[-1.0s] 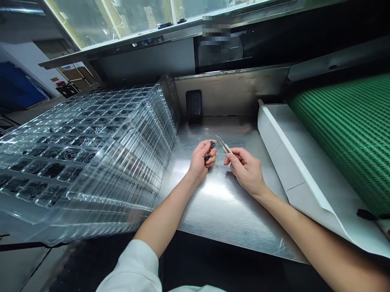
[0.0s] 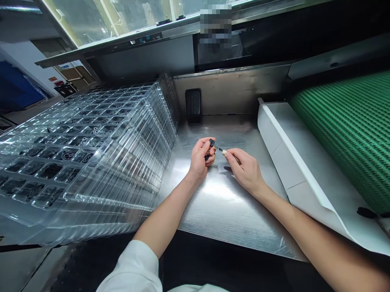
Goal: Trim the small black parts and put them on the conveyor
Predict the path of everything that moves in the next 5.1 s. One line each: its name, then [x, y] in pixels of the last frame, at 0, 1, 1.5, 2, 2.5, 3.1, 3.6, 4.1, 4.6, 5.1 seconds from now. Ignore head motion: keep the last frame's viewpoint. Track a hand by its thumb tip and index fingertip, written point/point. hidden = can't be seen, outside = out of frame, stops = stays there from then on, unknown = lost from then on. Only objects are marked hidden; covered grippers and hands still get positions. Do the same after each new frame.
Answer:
slim metal utility knife: [225, 153] [228, 154] [229, 154] [229, 154] [230, 153] [232, 152] [237, 155] [234, 158] [219, 166] [237, 153]
small black plastic part: [212, 144] [216, 146] [216, 146] [216, 146] [217, 146] [217, 146] [213, 149] [209, 151] [210, 151] hidden
small black plastic part: [207, 157] [209, 159] [209, 160] [209, 159] [210, 159] [211, 159] [217, 167] [212, 164] [218, 161] [225, 157]
left hand: [212, 139]/[214, 140] [216, 141]/[216, 143] [216, 142]/[217, 144] [216, 142]/[217, 144] [217, 141]/[217, 144] [219, 143]/[219, 144] [230, 149]/[229, 154] [209, 146]/[210, 148] [211, 147]/[211, 150] [216, 149]/[217, 151]
right hand: [226, 153]/[224, 158] [227, 152]/[229, 161] [227, 152]/[230, 162] [226, 153]/[230, 162] [227, 152]/[230, 162] [229, 150]/[231, 160] [227, 153]/[228, 158] [225, 156]/[225, 158] [215, 168]/[211, 163] [228, 152]/[227, 160]

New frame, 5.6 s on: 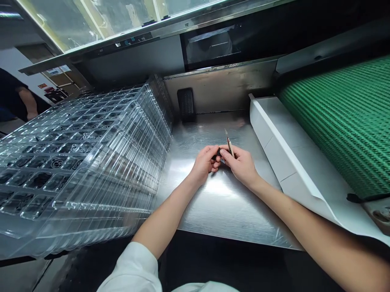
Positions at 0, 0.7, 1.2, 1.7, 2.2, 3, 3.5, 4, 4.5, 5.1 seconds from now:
slim metal utility knife: [230, 146] [229, 149] [232, 143] [230, 144] [231, 144] [224, 151] stops
small black plastic part: [218, 152] [216, 150] [220, 151] [221, 150] [219, 150] [211, 144] stops
left hand: [221, 145]/[218, 151] [214, 144]/[217, 146] [222, 148]/[222, 148] [225, 148]/[225, 146] [222, 148]/[221, 146] [212, 141]/[209, 140] stops
right hand: [220, 150]/[216, 150] [220, 149]/[220, 148] [222, 147]/[225, 151] [222, 147]/[224, 153] [222, 149]/[224, 152] [220, 149]/[225, 160] stops

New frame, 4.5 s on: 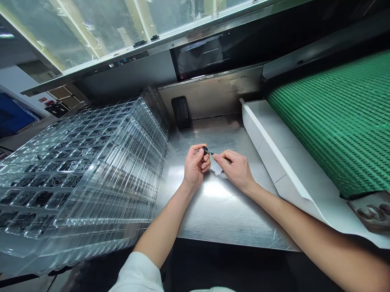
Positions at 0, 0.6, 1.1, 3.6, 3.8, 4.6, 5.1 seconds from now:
slim metal utility knife: [218, 157] [219, 156] [225, 157] hidden [216, 163] [234, 150] [225, 146]
left hand: [206, 148]/[204, 147] [206, 149]/[204, 147] [210, 151]/[209, 150] outside outside [215, 141]/[214, 146] [217, 142]/[218, 151]

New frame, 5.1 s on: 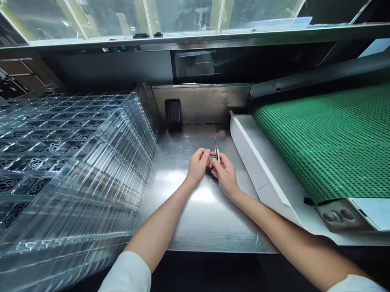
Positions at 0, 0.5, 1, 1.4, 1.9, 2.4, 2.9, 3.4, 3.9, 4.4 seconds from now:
slim metal utility knife: [218, 153] [216, 161] [211, 169] [209, 169] [217, 163] [217, 162] [214, 165] [216, 162] [217, 159] [216, 164]
left hand: [211, 149]/[209, 158] [213, 152]/[212, 152] [210, 149]/[208, 152] [196, 143]/[195, 147] [203, 145]/[205, 156] [218, 154]/[215, 157] [215, 154]/[211, 157] [219, 156]/[213, 157] stops
right hand: [212, 157]/[210, 155] [214, 157]/[211, 162] [206, 161]/[206, 169] [205, 163]/[203, 167] [214, 156]/[209, 159] [214, 156]/[213, 165] [212, 158]/[210, 165] [213, 158]/[208, 163] stops

